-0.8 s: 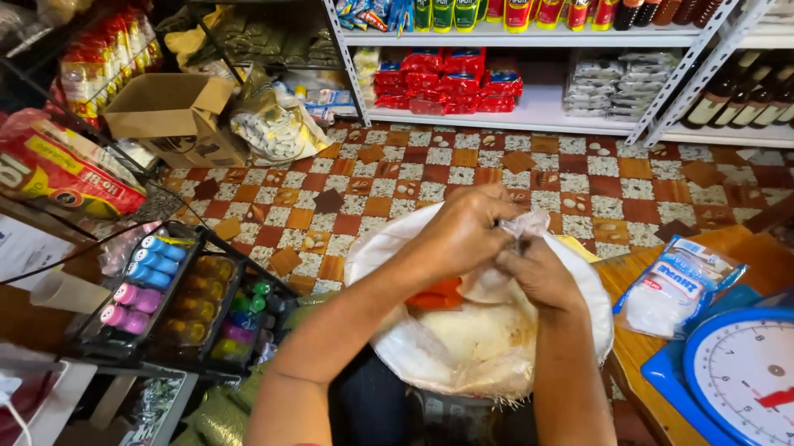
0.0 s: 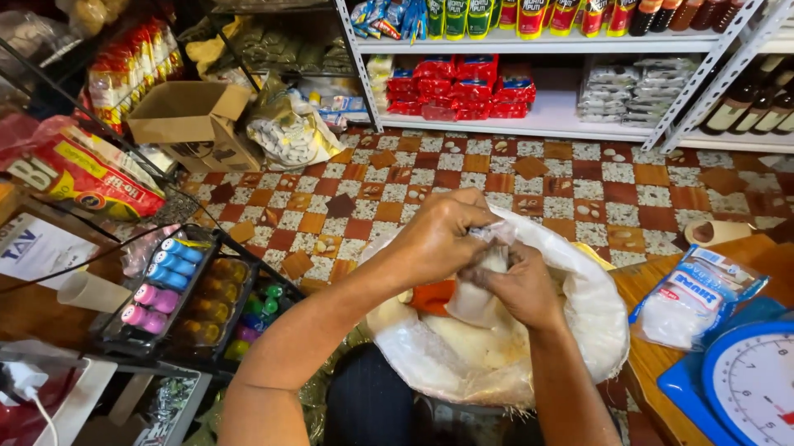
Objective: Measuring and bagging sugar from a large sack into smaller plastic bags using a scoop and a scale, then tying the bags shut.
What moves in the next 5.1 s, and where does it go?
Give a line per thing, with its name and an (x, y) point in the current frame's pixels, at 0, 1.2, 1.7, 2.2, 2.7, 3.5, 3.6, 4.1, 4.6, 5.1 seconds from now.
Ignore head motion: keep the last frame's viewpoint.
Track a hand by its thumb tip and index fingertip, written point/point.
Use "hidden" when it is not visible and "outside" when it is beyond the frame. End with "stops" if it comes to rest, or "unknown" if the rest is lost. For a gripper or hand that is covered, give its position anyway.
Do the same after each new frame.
left hand: (490, 239)/(499, 237) (532, 223)/(540, 212) (528, 212)/(542, 208) (524, 199)/(531, 210) (487, 158)/(497, 130) (494, 226)/(479, 223) (495, 220)/(479, 223) (486, 214)/(496, 222) (498, 213)/(498, 218) (485, 217)/(468, 217)
right hand: (464, 276)/(467, 252) (492, 254)/(476, 257) (504, 243)/(483, 245) (492, 250)/(480, 260) (489, 228)/(480, 254) (484, 240)/(466, 239) (488, 235)/(472, 244) (493, 220)/(478, 237) (495, 228)/(473, 232) (490, 227)/(481, 243)

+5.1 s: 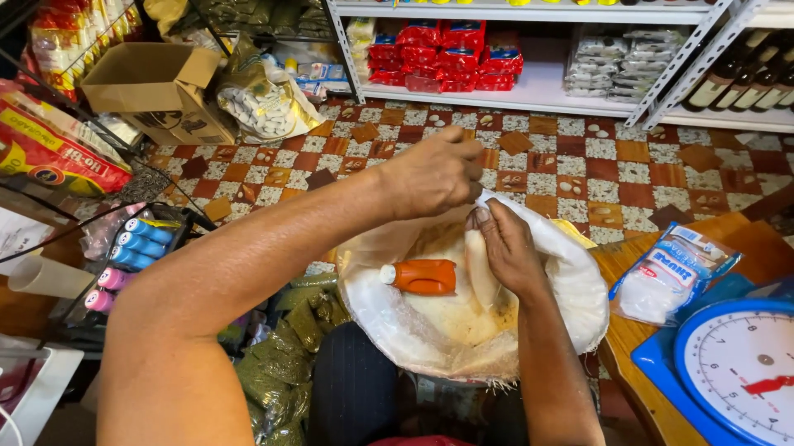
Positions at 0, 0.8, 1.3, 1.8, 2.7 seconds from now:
small clear plastic bag of sugar: (480, 264) (475, 258) (468, 244) (462, 235) (506, 152)
left hand: (477, 201)/(458, 201) (470, 189)/(468, 192) (457, 179)/(459, 185) (475, 180)/(472, 178) (502, 197)/(514, 183)
right hand: (481, 211)/(471, 227) (480, 211)/(470, 225) (473, 209)/(464, 212) (512, 208)/(488, 196) (522, 159)/(520, 153)

